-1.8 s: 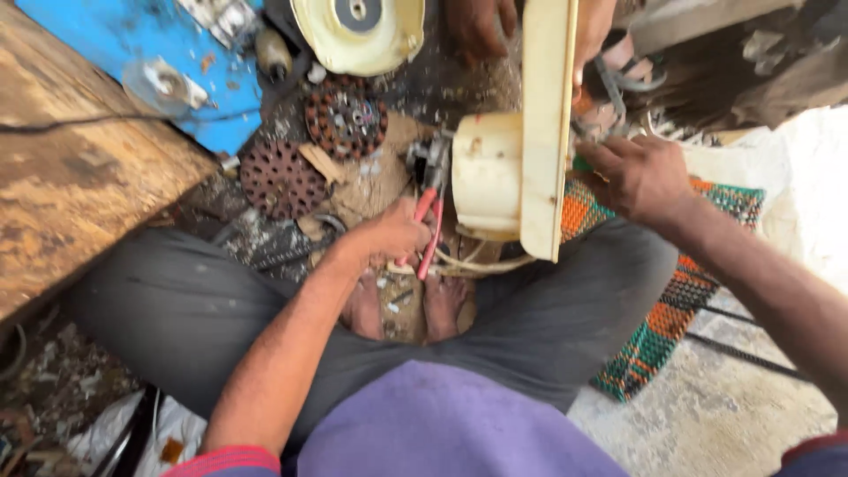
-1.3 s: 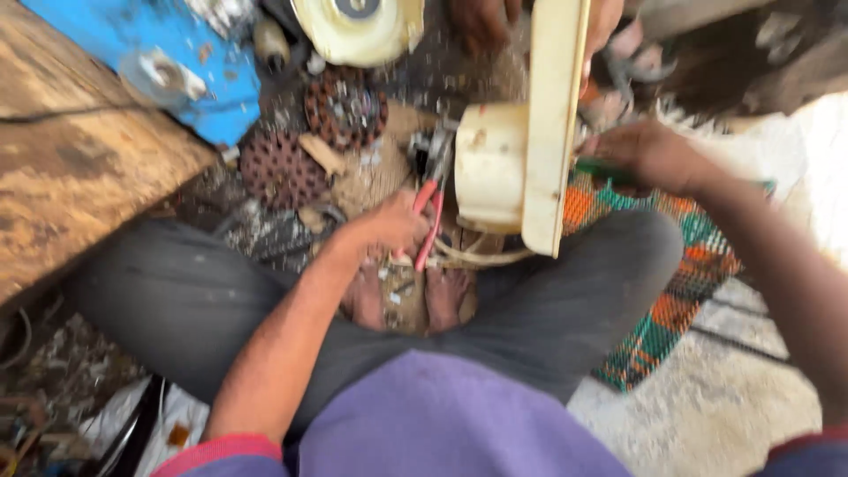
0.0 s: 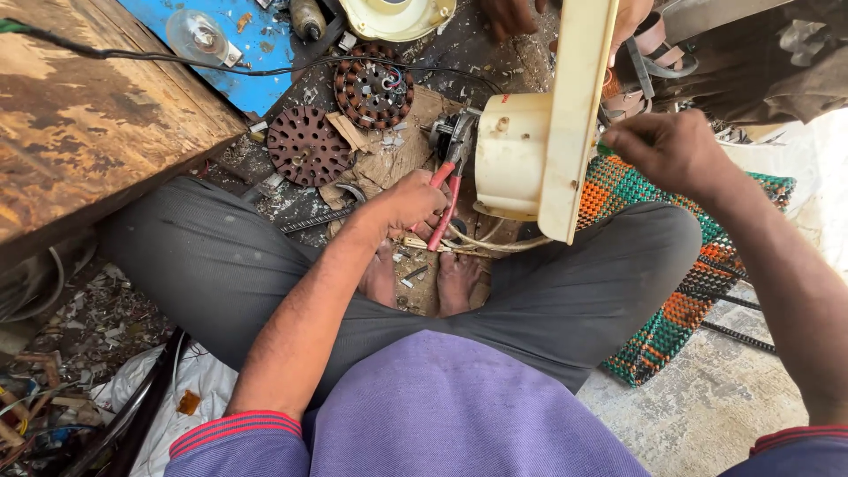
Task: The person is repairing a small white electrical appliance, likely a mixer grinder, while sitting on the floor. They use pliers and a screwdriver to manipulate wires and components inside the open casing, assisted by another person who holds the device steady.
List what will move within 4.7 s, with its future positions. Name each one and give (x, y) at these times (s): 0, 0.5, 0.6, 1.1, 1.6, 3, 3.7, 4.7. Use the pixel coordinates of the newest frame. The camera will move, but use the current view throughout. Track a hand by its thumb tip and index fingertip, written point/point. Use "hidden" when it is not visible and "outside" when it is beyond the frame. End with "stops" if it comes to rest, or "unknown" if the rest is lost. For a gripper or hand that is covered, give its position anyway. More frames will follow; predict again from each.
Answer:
red-handled pliers: (449, 175) (420, 195) (399, 215) (396, 223) (425, 285) (398, 191) stops
green and yellow screwdriver: (606, 148) (607, 145) (605, 149) (619, 162) (490, 270) (408, 280) stops
left hand: (449, 199)/(452, 201) (417, 223)/(418, 224) (405, 235)/(403, 236) (389, 239)/(395, 238) (404, 300)/(427, 285) (398, 215)/(393, 174) (477, 130)/(459, 105) (479, 137)/(468, 104)
right hand: (608, 143)/(613, 128) (613, 136)/(620, 125) (612, 135)/(620, 139) (634, 171)/(651, 161) (449, 296)/(449, 293) (610, 168)/(600, 156) (519, 144)/(512, 135) (522, 143)/(517, 136)

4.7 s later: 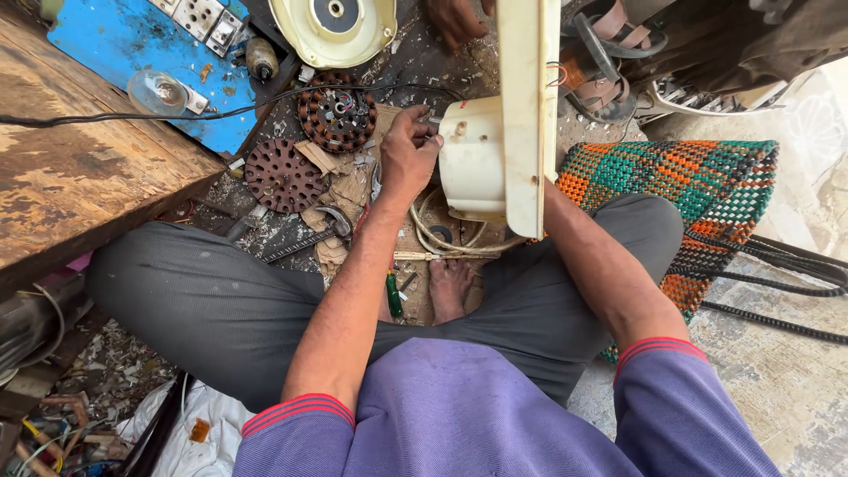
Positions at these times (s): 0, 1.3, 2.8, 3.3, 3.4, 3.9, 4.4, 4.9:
cream plastic mixer grinder body: (509, 130) (508, 131) (498, 130) (441, 162) (440, 144) (427, 150) (401, 134) (452, 162)
left hand: (439, 140)/(423, 110) (435, 155)/(429, 125) (453, 154)/(435, 99) (405, 159)/(411, 116) (397, 151)/(401, 116) (381, 137)/(381, 107) (357, 135)/(359, 102) (394, 146)/(403, 133)
right hand: (491, 138)/(487, 132) (544, 139)/(538, 138) (417, 261)/(430, 228) (491, 126)/(471, 132) (469, 128)/(451, 133) (455, 138)/(438, 137) (451, 135)/(435, 135) (553, 164)/(515, 173)

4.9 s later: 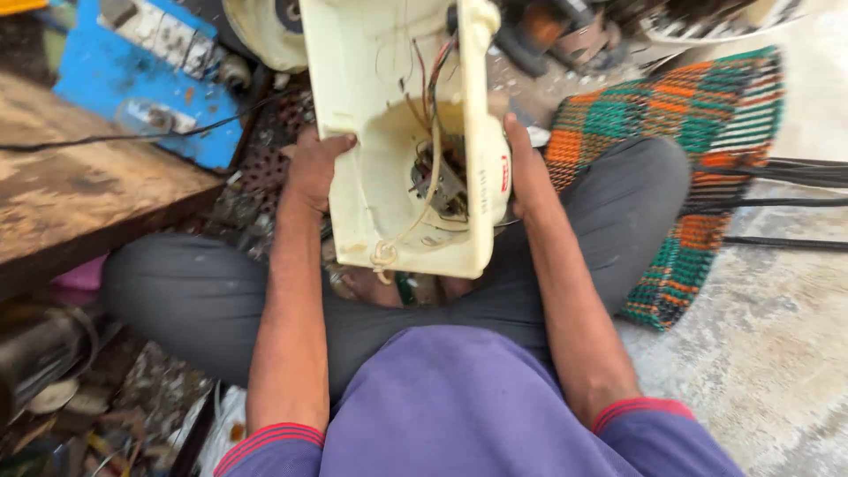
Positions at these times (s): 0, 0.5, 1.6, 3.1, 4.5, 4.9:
cream plastic mixer grinder body: (411, 139) (430, 128) (431, 160) (432, 139) stops
red-handled pliers: hidden hidden hidden (527, 173) (485, 167) (509, 175)
left hand: (348, 134)/(355, 121) (391, 141)/(373, 118) (411, 131)/(415, 117) (436, 164)/(418, 163) (416, 143)/(410, 133) (366, 150)/(363, 134)
right hand: (507, 119)/(477, 138) (505, 136)/(508, 165) (481, 129)/(480, 133) (508, 231)/(513, 209) (488, 200)/(475, 185) (498, 206)/(490, 187)

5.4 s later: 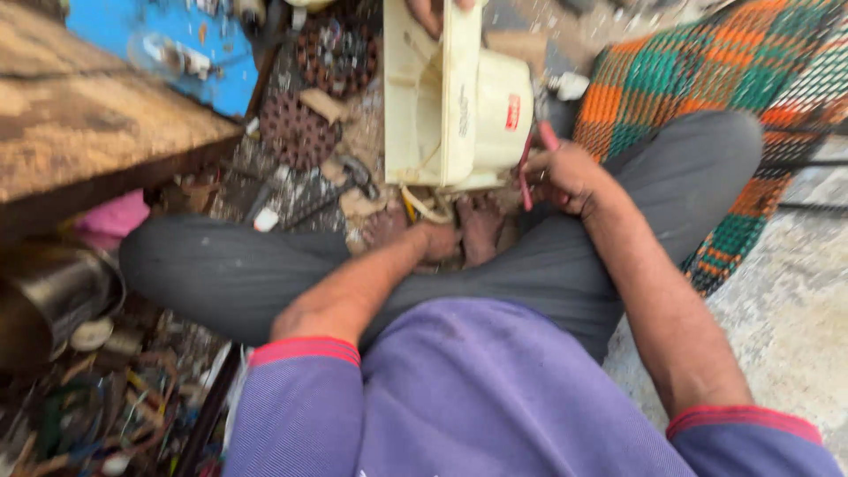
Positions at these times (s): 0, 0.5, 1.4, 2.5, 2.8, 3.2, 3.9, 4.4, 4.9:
red-handled pliers: (538, 139) (540, 126) (557, 106) (576, 92) (576, 94) (578, 95) (575, 94) (568, 94) (564, 90)
green and yellow screwdriver: (409, 211) (417, 202) (347, 84) (368, 63) (372, 65) (376, 67) (391, 65) hidden hidden
left hand: (436, 246)/(435, 242) (452, 252)/(450, 247) (353, 105)/(338, 96) (387, 76)/(366, 63) (390, 77)/(368, 62) (395, 79)/(372, 63) (402, 71)/(384, 61) (418, 61)/(412, 53) (442, 58)/(441, 57)
right hand: (526, 160)/(522, 151) (527, 154)/(519, 140) (550, 136)/(528, 124) (568, 119)/(550, 105) (569, 120)/(555, 109) (569, 121)/(551, 108) (566, 124)/(546, 106) (556, 127)/(538, 104) (549, 129)/(533, 106)

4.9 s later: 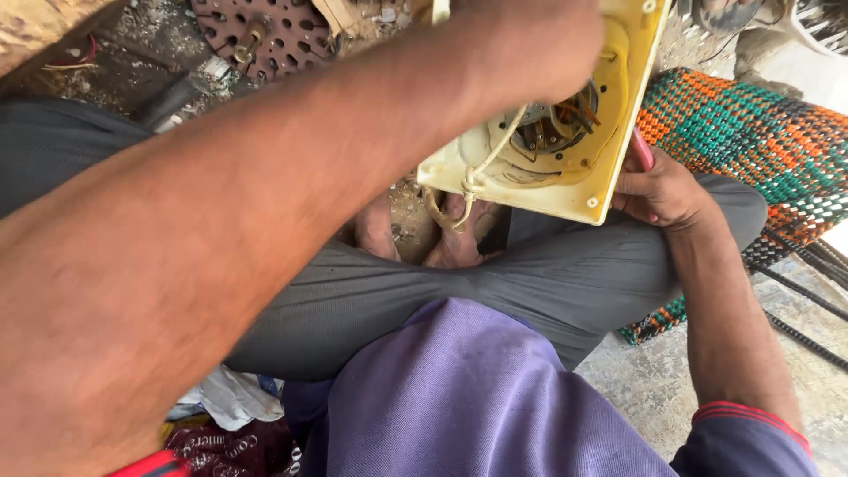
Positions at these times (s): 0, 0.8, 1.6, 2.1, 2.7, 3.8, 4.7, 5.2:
red-handled pliers: (640, 150) (594, 146) (636, 119) (564, 140) stops
green and yellow screwdriver: hidden hidden (559, 45) (562, 36) (576, 30) (386, 71) (321, 126) (321, 126)
right hand: (606, 184)/(591, 143) (581, 177)/(566, 160) (624, 141)/(634, 138) (613, 53)/(605, 47) (581, 70)/(581, 57) (613, 61)/(602, 56) (625, 32)/(609, 33) (613, 40)/(596, 43)

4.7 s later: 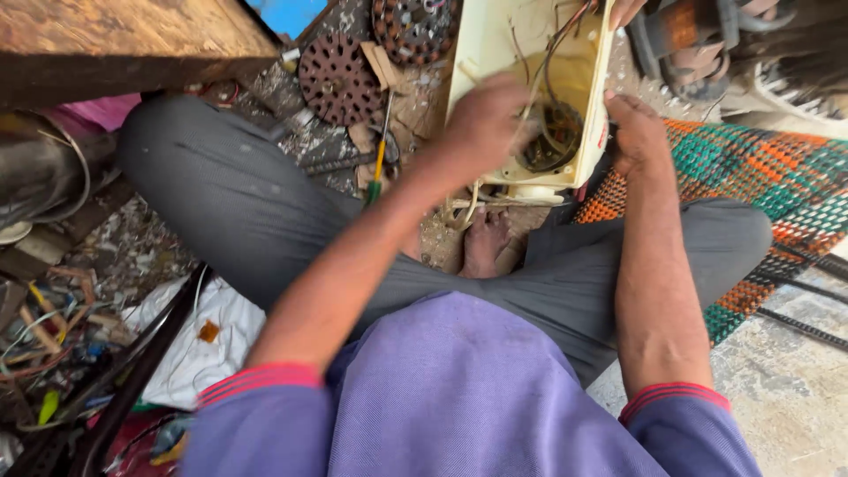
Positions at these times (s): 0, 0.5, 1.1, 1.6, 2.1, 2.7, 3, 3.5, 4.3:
left hand: (501, 114)/(512, 99) (593, 99)/(574, 99) (577, 95)/(563, 92) (580, 104)/(564, 90) (592, 95)/(577, 102) (593, 110)/(572, 101) (593, 107)/(578, 99) (594, 104)/(581, 101) (590, 104)/(576, 106)

